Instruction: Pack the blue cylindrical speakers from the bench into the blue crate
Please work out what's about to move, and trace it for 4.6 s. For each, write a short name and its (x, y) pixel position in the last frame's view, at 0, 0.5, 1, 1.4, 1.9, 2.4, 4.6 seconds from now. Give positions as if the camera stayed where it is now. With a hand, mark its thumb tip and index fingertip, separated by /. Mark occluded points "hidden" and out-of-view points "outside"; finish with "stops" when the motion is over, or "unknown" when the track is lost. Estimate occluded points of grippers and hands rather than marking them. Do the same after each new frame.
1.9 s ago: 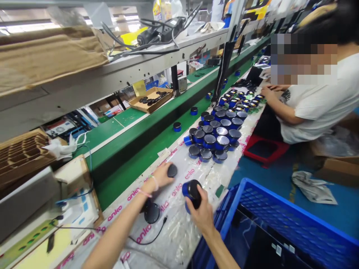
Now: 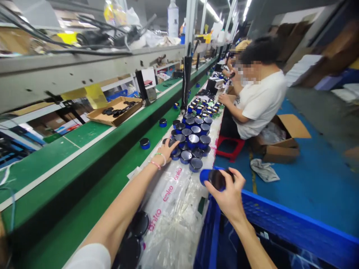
pair of blue speakers: (214, 179) outside (221, 268) outside hidden hidden hidden
pair of blue speakers: (172, 142) (167, 148) (182, 157) outside outside outside hidden
left hand: (170, 158)/(178, 140) (169, 155)/(169, 143) (188, 170)/(182, 154) outside/(273, 256) (218, 251)/(216, 238) (238, 236)/(239, 231) (244, 187)/(225, 161)
right hand: (205, 183)/(218, 171) outside (212, 262)/(215, 253) outside/(278, 267) outside outside outside

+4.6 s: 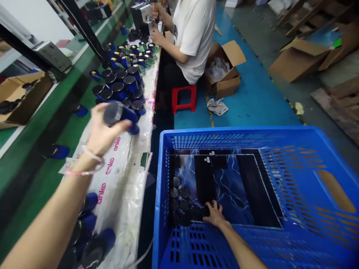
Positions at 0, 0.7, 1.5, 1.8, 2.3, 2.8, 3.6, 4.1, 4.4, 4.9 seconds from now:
pair of blue speakers: (119, 116) (206, 202) (197, 204) (193, 201) hidden hidden hidden hidden hidden hidden
pair of blue speakers: (205, 211) (216, 218) (216, 218) hidden hidden hidden hidden hidden hidden hidden
pair of blue speakers: hidden (112, 123) (112, 123) (112, 123) (112, 123) (112, 123) (98, 137) (191, 169) (191, 176) (189, 181)
pair of blue speakers: hidden (130, 124) (130, 124) (130, 124) (130, 124) (130, 124) (128, 128) (208, 175) (206, 184) (204, 194)
left hand: (146, 129)/(129, 110) (207, 213)/(200, 191) (197, 204)/(198, 196) (189, 198)/(190, 193) (194, 201)/(195, 193) (120, 131)/(112, 120) (111, 144)/(99, 131) (193, 187)/(192, 162) (198, 184)/(193, 169) (188, 185)/(189, 176)
right hand: (206, 221)/(205, 207) (205, 197)/(205, 193) (206, 200)/(204, 195) (203, 207)/(196, 194) (205, 203)/(197, 195) (141, 140)/(133, 120) (131, 141)/(124, 126) (195, 185)/(199, 171) (197, 192)/(203, 182) (205, 190)/(201, 186)

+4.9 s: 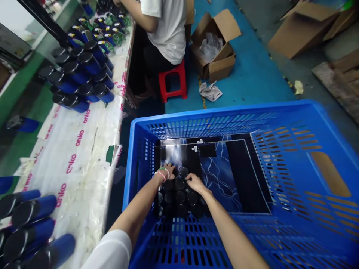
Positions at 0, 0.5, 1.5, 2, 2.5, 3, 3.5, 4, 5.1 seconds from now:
pair of blue speakers: (174, 173) (167, 178) hidden hidden hidden hidden hidden hidden hidden
pair of blue speakers: (190, 185) (181, 180) hidden hidden hidden hidden hidden hidden hidden
pair of blue speakers: hidden (74, 102) (74, 102) (68, 101) (70, 110) (174, 146) (184, 163) hidden hidden
pair of blue speakers: hidden (102, 92) (98, 93) (166, 154) (163, 160) hidden hidden hidden hidden
left hand: (172, 178)/(175, 168) (171, 177)/(173, 165) (86, 108)/(72, 99) (85, 111)/(72, 101) (101, 130)/(73, 103) (182, 159)/(177, 144) (188, 169)/(186, 161) (174, 161)/(182, 151) (72, 97)/(58, 83)
right hand: (190, 182)/(187, 177) (188, 183)/(184, 167) (85, 102)/(93, 88) (158, 157)/(164, 144) (160, 163)/(161, 153) (182, 161)/(180, 161) (196, 162)/(198, 162) (190, 157)/(192, 152) (95, 86)/(87, 59)

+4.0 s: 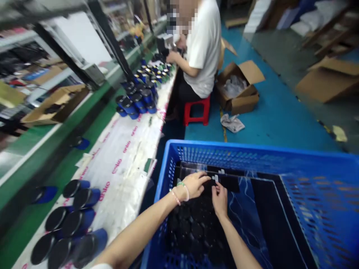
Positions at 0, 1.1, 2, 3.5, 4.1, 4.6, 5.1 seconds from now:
pair of blue speakers: hidden (129, 110) (91, 178) (101, 161) stops
stack of blue speakers: hidden (153, 102) (126, 175) stops
blue speaker with black top: hidden hidden hidden hidden (130, 95) (135, 103) (127, 105)
stack of blue speakers: hidden hidden hidden hidden (147, 92) (143, 104) (138, 106)
left hand: (200, 185)/(208, 176) (130, 116)/(124, 105) (75, 175)/(85, 157) (112, 129)/(115, 130) (139, 107)/(128, 98) (139, 111)/(132, 99) (133, 113)/(129, 102)
right hand: (213, 184)/(215, 180) (145, 109)/(146, 91) (104, 184)/(101, 161) (146, 101)/(150, 83) (146, 99)/(148, 83) (139, 107)/(140, 96) (135, 112)/(134, 100)

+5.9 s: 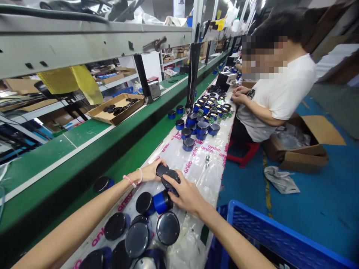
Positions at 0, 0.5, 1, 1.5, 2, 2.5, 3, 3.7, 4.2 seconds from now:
blue speaker with black top: (163, 171) (154, 179) (154, 179) (154, 179) (154, 179) (154, 179) (154, 179) hidden hidden
stack of blue speakers: (171, 181) (184, 182) (179, 173) (176, 192) (176, 192) (176, 192) (176, 192) hidden hidden
pair of blue speakers: (187, 140) (187, 140) (187, 140) (187, 140) (191, 138) (149, 154) (131, 197) hidden hidden
stack of blue speakers: (202, 130) (202, 130) (202, 130) (202, 130) (201, 130) (217, 211) (186, 227) hidden hidden
blue speaker with black top: (179, 124) (179, 124) (179, 124) (179, 124) (179, 124) (179, 124) (179, 124) (182, 122) (168, 166)
blue speaker with black top: (214, 129) (214, 129) (214, 129) (214, 129) (214, 129) (214, 129) (214, 129) (213, 126) (201, 145)
left hand: (160, 181)/(165, 167) (162, 216)/(174, 201) (158, 209)/(161, 200) (170, 169)/(164, 170) (193, 151)/(192, 137) (156, 168)/(155, 154) (117, 219)/(136, 188) (186, 127)/(185, 118) (172, 170)/(176, 161)
right hand: (172, 193)/(165, 175) (185, 195)/(184, 172) (174, 178)/(179, 166) (198, 149)/(204, 139) (197, 135)/(202, 122) (216, 220)/(217, 196) (210, 213)/(201, 184) (202, 125)/(208, 122) (197, 146)/(203, 141)

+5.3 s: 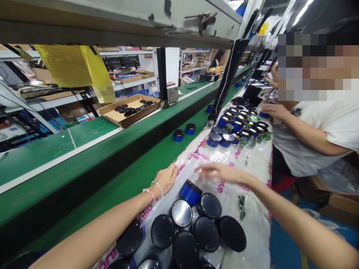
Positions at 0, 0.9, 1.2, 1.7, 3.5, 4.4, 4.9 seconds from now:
blue speaker with black top: (190, 193) (190, 193) (190, 193) (178, 199) hidden hidden hidden
pair of blue speakers: (220, 140) (220, 149) (207, 163) (193, 181) hidden hidden hidden
left hand: (177, 169)/(176, 172) (177, 172)/(176, 175) (181, 171)/(179, 174) (185, 209)/(178, 187) unknown
right hand: (202, 169)/(195, 163) (213, 137)/(220, 134) (200, 154)/(204, 148) (189, 175)/(196, 165) unknown

